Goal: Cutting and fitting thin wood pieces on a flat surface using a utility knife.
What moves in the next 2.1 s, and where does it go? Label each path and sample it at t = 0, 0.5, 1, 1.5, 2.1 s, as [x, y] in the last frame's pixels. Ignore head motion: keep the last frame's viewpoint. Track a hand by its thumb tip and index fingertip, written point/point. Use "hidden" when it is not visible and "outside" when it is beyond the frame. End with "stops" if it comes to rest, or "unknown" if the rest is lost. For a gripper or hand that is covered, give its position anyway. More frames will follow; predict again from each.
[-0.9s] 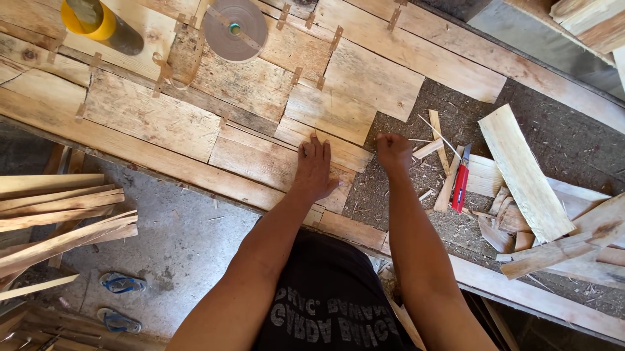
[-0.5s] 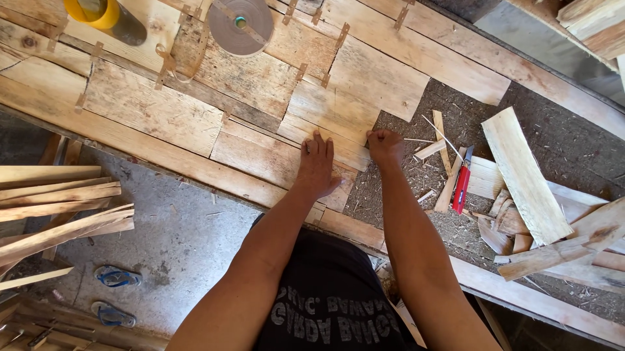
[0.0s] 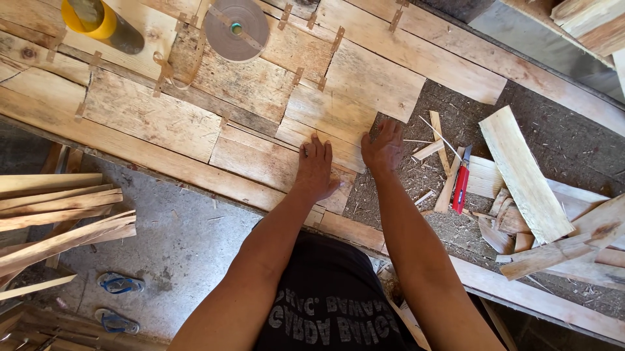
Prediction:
left hand: [340, 181]/[325, 140] [340, 181]/[326, 140] [340, 181]/[326, 140] [339, 177]/[326, 140] [331, 169]/[325, 141]
right hand: [365, 136]/[380, 130] [344, 134]/[351, 108] [343, 134]/[352, 108] [373, 149]/[370, 131] [373, 176]/[381, 158]

